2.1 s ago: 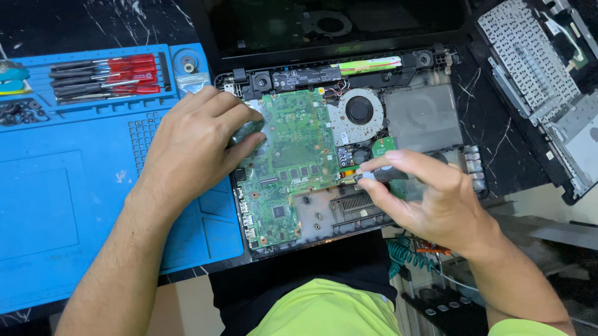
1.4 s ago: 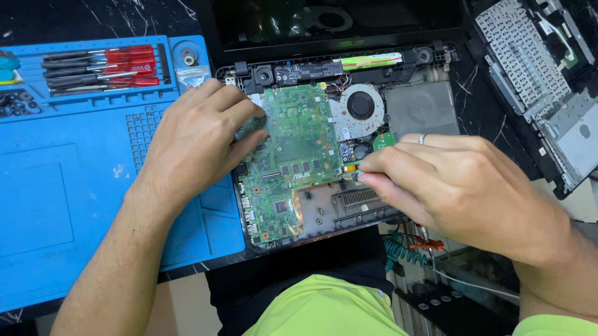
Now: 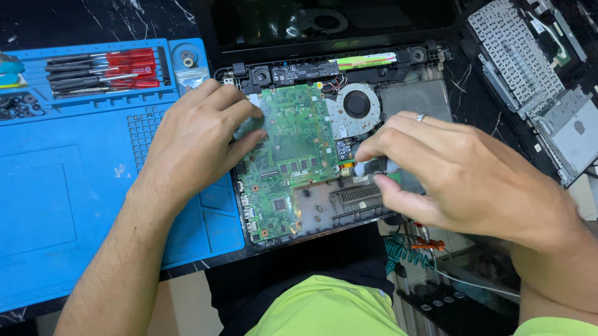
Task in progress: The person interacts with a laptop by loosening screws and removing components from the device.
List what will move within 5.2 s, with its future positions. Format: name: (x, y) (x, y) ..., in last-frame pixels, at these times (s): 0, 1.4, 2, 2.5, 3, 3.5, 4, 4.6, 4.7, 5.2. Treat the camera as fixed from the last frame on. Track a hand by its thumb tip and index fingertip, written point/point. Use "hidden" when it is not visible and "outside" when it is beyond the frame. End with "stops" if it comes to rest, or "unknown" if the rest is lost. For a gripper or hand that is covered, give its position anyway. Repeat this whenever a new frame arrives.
grey and black precision screwdriver: (370, 167) (376, 165) (392, 155) (385, 162) (387, 160) (421, 117) (387, 104) (384, 102) (391, 104) (373, 142)
tiny black screw: hidden hidden hidden hidden hidden (347, 152) (123, 133) (166, 155) (166, 157) hidden
left hand: (263, 134)/(253, 116) (276, 146)/(262, 117) (291, 168)/(277, 134) (294, 168)/(282, 135) (337, 182)/(337, 171) (345, 158)/(339, 156) (123, 130)/(119, 134) (162, 155)/(159, 154) (163, 158)/(159, 156) (138, 145)/(140, 148)
right hand: (377, 175)/(367, 153) (367, 173)/(371, 148) (359, 169)/(389, 146) (365, 174)/(384, 145) (385, 173)/(386, 148) (426, 98)/(448, 79) (405, 92)/(408, 85) (400, 90)/(407, 84) (409, 92)/(417, 76) (385, 133)/(378, 124)

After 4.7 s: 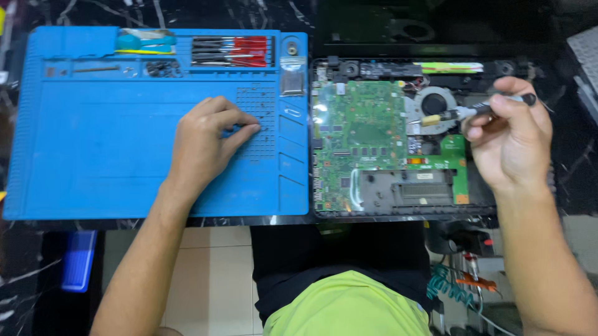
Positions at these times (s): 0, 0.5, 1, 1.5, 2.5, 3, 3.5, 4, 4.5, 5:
grey and black precision screwdriver: (469, 111) (448, 138) (441, 144) (441, 150) (401, 156) (400, 156) (399, 160) (403, 158) (407, 155) (407, 154)
left hand: (258, 127)/(254, 124) (245, 111)/(246, 113) (359, 189)/(360, 161) (376, 179)/(384, 138) (373, 180)/(379, 142) (374, 181)/(378, 142) (373, 180)/(380, 140) (374, 179)/(380, 141) (374, 180)/(381, 142) (375, 181)/(376, 146)
right hand: (492, 101)/(502, 87) (464, 129)/(456, 124) (452, 135)/(447, 131) (436, 153)/(437, 146) (418, 168)/(394, 147) (404, 166)/(397, 146) (399, 154)/(413, 144) (391, 152)/(436, 150) (393, 162)/(418, 143) (415, 159)/(402, 138)

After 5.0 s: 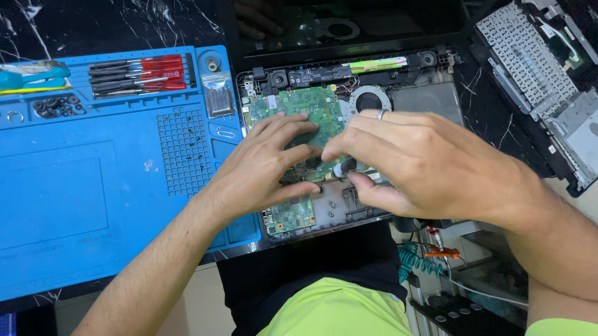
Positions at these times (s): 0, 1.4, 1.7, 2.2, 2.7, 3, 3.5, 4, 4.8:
grey and black precision screwdriver: (344, 167) (366, 158) (399, 136) (399, 103) (379, 103) (385, 102) (388, 134) (367, 185) (361, 214)
tiny black screw: hidden (328, 180) (333, 176) (251, 139) (173, 170) (186, 168) hidden hidden hidden
left hand: (323, 193)/(319, 155) (324, 184)/(322, 179) (332, 178)/(317, 176) (250, 140)/(245, 143) (170, 171)/(167, 174) (183, 170)/(180, 167) (204, 156)/(195, 146) (300, 215)/(319, 147) (299, 216)/(315, 146)
right hand: (354, 170)/(335, 153) (357, 162)/(354, 144) (393, 127)/(399, 117) (416, 86)/(424, 64) (396, 87)/(395, 76) (404, 88)/(402, 76) (408, 127)/(398, 112) (378, 179)/(373, 170) (366, 228)/(362, 210)

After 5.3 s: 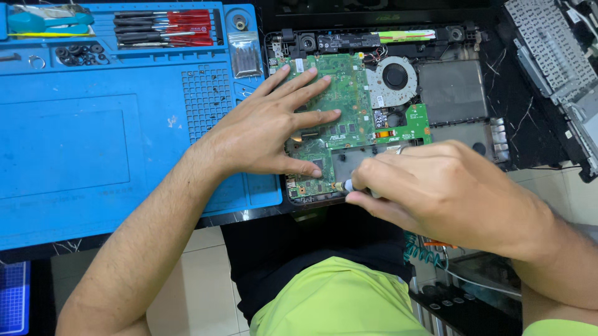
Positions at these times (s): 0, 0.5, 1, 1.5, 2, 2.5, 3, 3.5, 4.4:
grey and black precision screwdriver: (349, 185) (351, 183) (351, 183) (347, 181) (359, 179) (360, 181) (357, 180) (349, 176) (365, 173)
left hand: (321, 179)/(340, 112) (322, 179)/(341, 110) (322, 178)/(341, 111) (324, 180)/(341, 112) (323, 180)/(340, 114) (316, 182)/(327, 169) (327, 192)/(331, 179) (326, 191)/(333, 180) (330, 192)/(338, 184)
right hand: (352, 197)/(373, 185) (338, 206)/(362, 172) (360, 189)/(349, 174) (353, 179)/(369, 168) (349, 194)/(375, 172) (376, 177)/(363, 170) (365, 179)/(361, 169) (356, 174)/(374, 158) (363, 174)/(365, 160)

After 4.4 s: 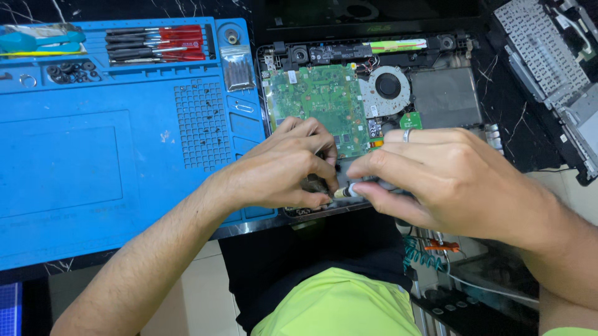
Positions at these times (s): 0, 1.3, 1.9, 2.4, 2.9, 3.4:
grey and black precision screwdriver: (360, 188) (378, 179) (440, 133) (448, 125) (399, 98) (407, 101)
tiny black screw: (331, 197) (335, 195) (334, 175) (332, 152) (184, 123) (182, 139)
left hand: (326, 204)/(334, 195) (334, 202)/(330, 195) (336, 185)/(329, 190) (330, 155)/(324, 151) (179, 123)/(177, 132) (179, 139)/(174, 142)
right hand: (357, 188)/(359, 174) (385, 177)/(385, 169) (456, 121)/(466, 111) (471, 116)/(480, 107) (424, 92)/(426, 81) (428, 94)/(431, 91)

